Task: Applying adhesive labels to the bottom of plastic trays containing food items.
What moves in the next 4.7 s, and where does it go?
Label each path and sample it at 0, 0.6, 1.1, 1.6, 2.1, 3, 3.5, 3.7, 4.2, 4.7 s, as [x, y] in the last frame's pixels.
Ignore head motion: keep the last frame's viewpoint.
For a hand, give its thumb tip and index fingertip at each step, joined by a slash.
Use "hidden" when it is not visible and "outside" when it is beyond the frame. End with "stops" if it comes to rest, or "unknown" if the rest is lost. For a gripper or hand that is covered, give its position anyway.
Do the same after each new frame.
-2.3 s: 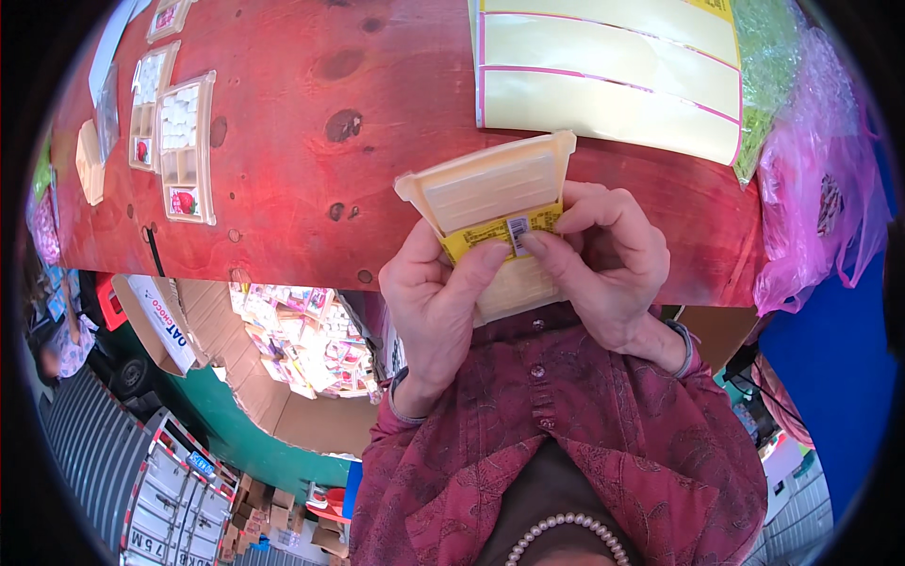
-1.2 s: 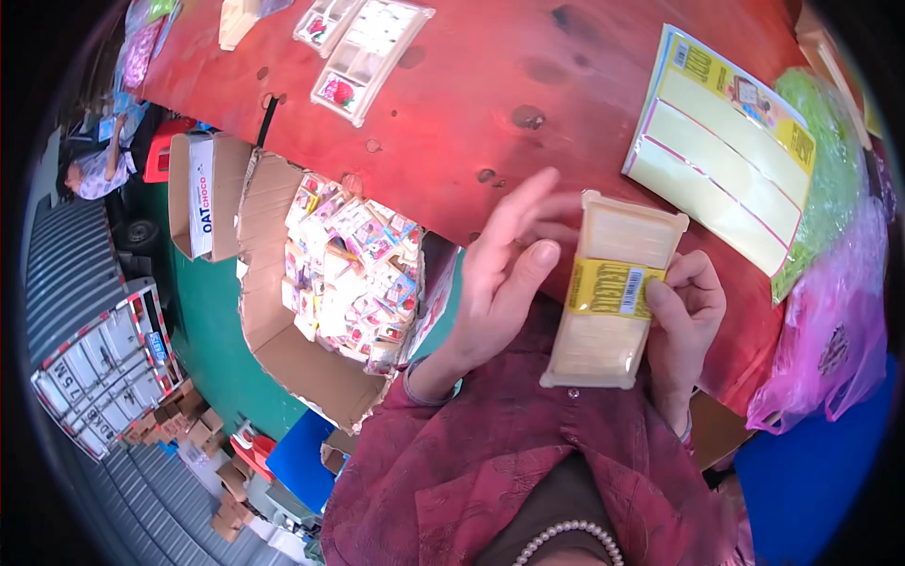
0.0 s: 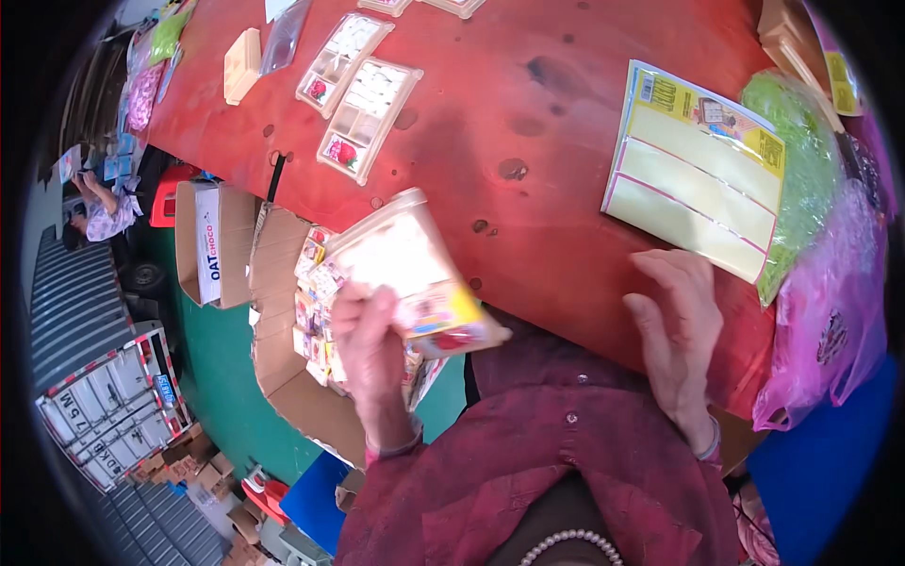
beige plastic tray of white candies: [413, 280] [521, 269] [318, 335] hidden hidden hidden hidden hidden hidden hidden
stack of yellow label sheets: [696, 167] [696, 167] [696, 167] [696, 159] [665, 205] [695, 284] [680, 302] stops
yellow printed label strip: [715, 117] [715, 117] [715, 117] [714, 112] [697, 149] [754, 253] [753, 288] stops
left hand: [372, 296]/[374, 272] [491, 287]/[507, 251] [318, 343]/[316, 324] [441, 249]/[443, 217] [602, 189]/[610, 160] [647, 266]/[656, 228] [631, 284]/[645, 258] [630, 282]/[644, 261] [630, 278]/[637, 267] [634, 274]/[639, 263]
right hand: [637, 294]/[646, 260] [559, 279]/[559, 232] [669, 278]/[685, 229] [709, 249]/[709, 200] [663, 319]/[677, 270] [655, 247]/[681, 211] [660, 263]/[670, 236] [662, 256]/[666, 235] [657, 274]/[662, 253] [661, 275]/[663, 255]

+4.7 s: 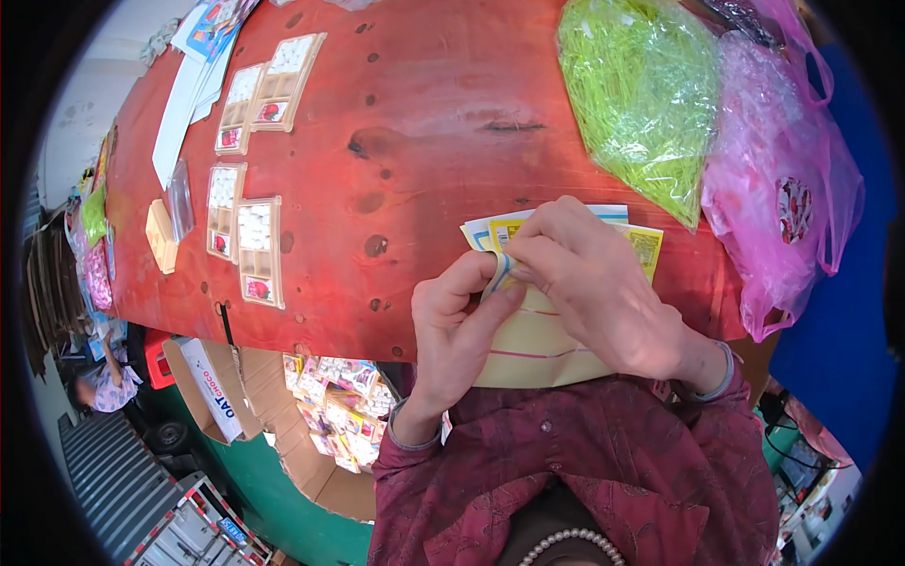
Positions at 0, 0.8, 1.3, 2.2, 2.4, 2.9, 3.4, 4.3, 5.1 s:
stack of yellow label sheets: [556, 297] [552, 302] [551, 302] [549, 298] [549, 300] [549, 306] [545, 309] [543, 310] [537, 315]
yellow printed label strip: [631, 245] [627, 248] [620, 248] [592, 238] [591, 245] [609, 264] [499, 251] [498, 251] [490, 251]
left hand: [515, 285]/[515, 272] [515, 289]/[510, 282] [514, 289]/[511, 282] [495, 284]/[496, 265] [498, 288]/[498, 275] [501, 292]/[497, 282] [503, 293]/[499, 283] [502, 292]/[496, 286] [495, 299]/[494, 282]
right hand: [537, 275]/[524, 258] [549, 281]/[527, 259] [542, 287]/[524, 263] [519, 286]/[505, 258] [530, 293]/[506, 263] [544, 303]/[516, 277] [536, 299]/[522, 275] [530, 282]/[525, 272] [522, 285]/[519, 269]

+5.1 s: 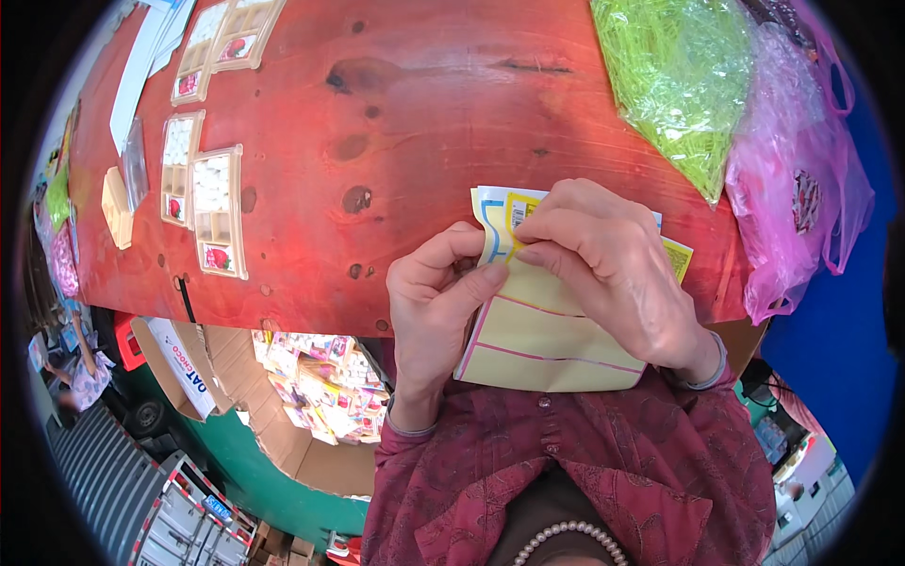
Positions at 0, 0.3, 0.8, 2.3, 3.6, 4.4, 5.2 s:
stack of yellow label sheets: [566, 290] [565, 290] [567, 290] [567, 305] [571, 287] [598, 263] [633, 267]
yellow printed label strip: [525, 211] [525, 215] [530, 214] [518, 224] [538, 210] [598, 193] [635, 195]
left hand: [506, 266]/[507, 245] [508, 270]/[509, 251] [511, 266]/[512, 247] [510, 260]/[514, 250] [518, 264]/[518, 253] [553, 231]/[560, 217] [600, 232]/[603, 224]
right hand: [542, 252]/[541, 233] [542, 264]/[542, 243] [551, 252]/[549, 236] [547, 269]/[537, 247] [548, 262]/[535, 241] [598, 237]/[599, 195] [641, 255]/[641, 221]

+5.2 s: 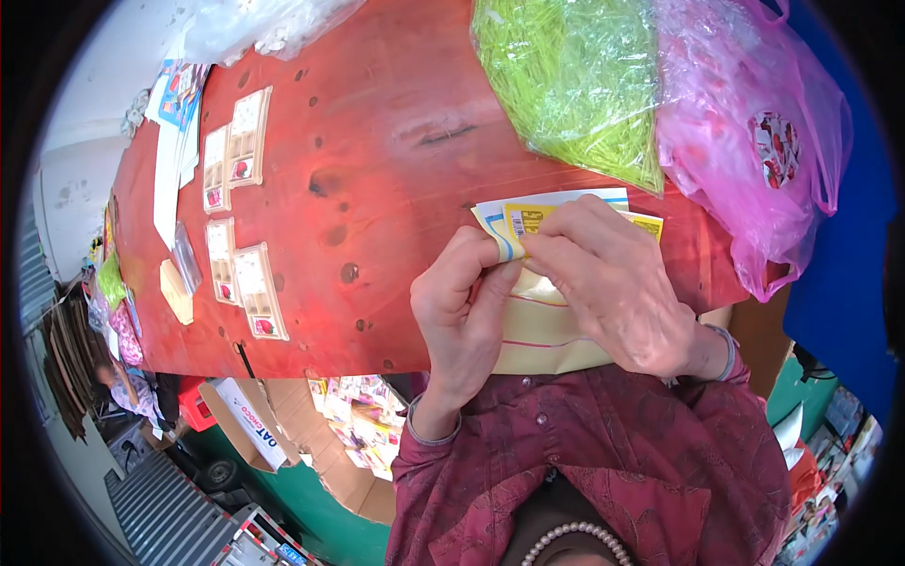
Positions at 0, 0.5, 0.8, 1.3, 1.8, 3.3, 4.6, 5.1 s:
beige plastic tray of white candies: [259, 290] [259, 290] [259, 290] [259, 290] [259, 290] [312, 270] [403, 253] [403, 253]
stack of yellow label sheets: [566, 283] [565, 289] [568, 287] [567, 293] [518, 254] [601, 64] stops
yellow printed label strip: [533, 222] [521, 227] [524, 224] [546, 237] [683, 149] [748, 216] [421, 303] [408, 290]
left hand: [515, 262]/[510, 256] [510, 266]/[505, 261] [510, 264]/[505, 261] [505, 275]/[499, 270] [407, 287]/[398, 265] [323, 278]/[289, 278] [382, 305]/[391, 264] [362, 293]/[346, 276]
right hand: [555, 272]/[535, 245] [552, 274]/[539, 248] [540, 264]/[536, 243] [530, 251]/[541, 248] [770, 140]/[744, 104] [819, 184]/[803, 137] [490, 308]/[470, 274] [454, 285]/[459, 261]

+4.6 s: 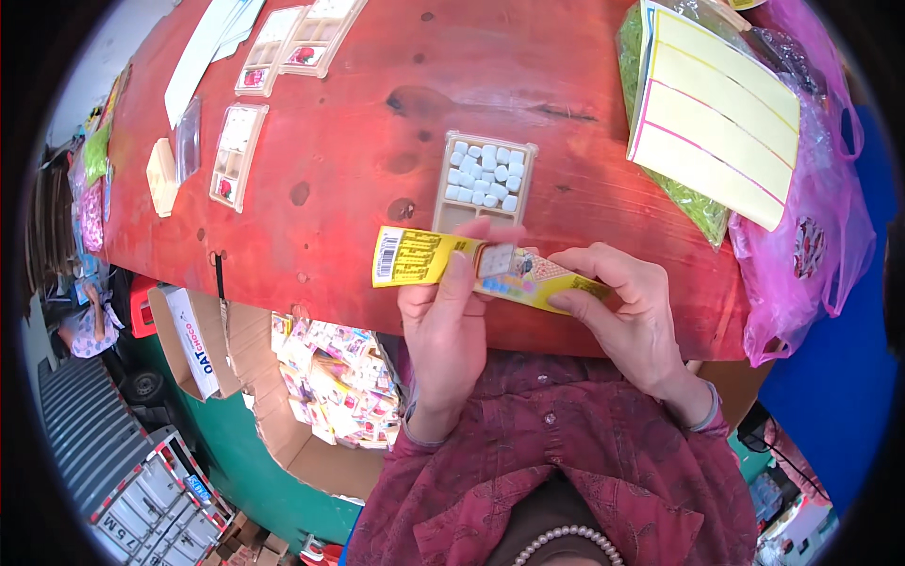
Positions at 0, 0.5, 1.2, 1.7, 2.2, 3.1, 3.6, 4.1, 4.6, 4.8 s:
beige plastic tray of white candies: [482, 197] [482, 197] [482, 197] [482, 197] [438, 304] [437, 323] [442, 300] [498, 297] [613, 411] [639, 380]
yellow printed label strip: [498, 269] [476, 249] [472, 226] [471, 224] [444, 329] [450, 342] [454, 344] [498, 357] [508, 449] [547, 433]
left hand: [460, 257]/[478, 215] [417, 236]/[400, 210] [421, 212]/[405, 201] [422, 213]/[402, 198] [407, 343]/[381, 330] [431, 372]/[420, 339] [446, 371]/[413, 325] [443, 353]/[452, 337] [524, 371]/[541, 362] [511, 403]/[544, 372]
right hand: [561, 296]/[557, 256] [530, 261]/[542, 239] [524, 228]/[550, 216] [521, 227]/[546, 215] [485, 310]/[501, 289] [487, 318]/[498, 291] [495, 321]/[509, 297] [539, 320]/[522, 305] [613, 363]/[585, 373] [642, 336]/[615, 348]

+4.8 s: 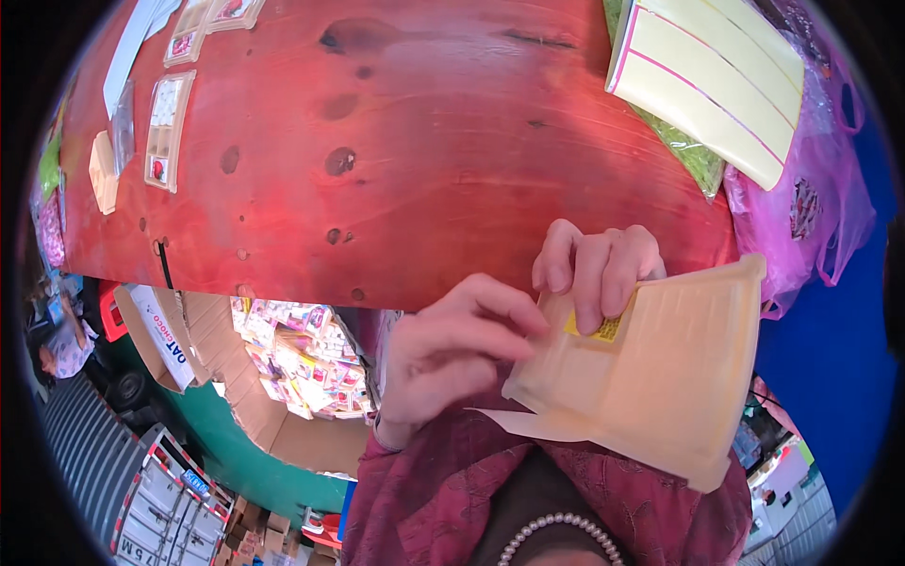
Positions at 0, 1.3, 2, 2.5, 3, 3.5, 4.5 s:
beige plastic tray of white candies: [643, 368] [606, 416] [567, 311] [391, 311] [266, 399] hidden hidden
beige plastic tray of white candies: [235, 10] [235, 10] [235, 10] [235, 10] [235, 10] [235, 10] outside
yellow printed label strip: [530, 424] [565, 375] [511, 312] [451, 331] hidden hidden hidden
left hand: [484, 391]/[521, 351] [564, 369]/[545, 362] [517, 309]/[514, 283] [406, 335]/[394, 299] [264, 413]/[268, 397] [254, 369]/[253, 357] outside
right hand: [640, 306]/[606, 318] [627, 367]/[590, 360] [562, 296]/[547, 275] [527, 272]/[511, 247] [519, 243]/[501, 230] [507, 246]/[493, 235] [493, 265]/[486, 251]

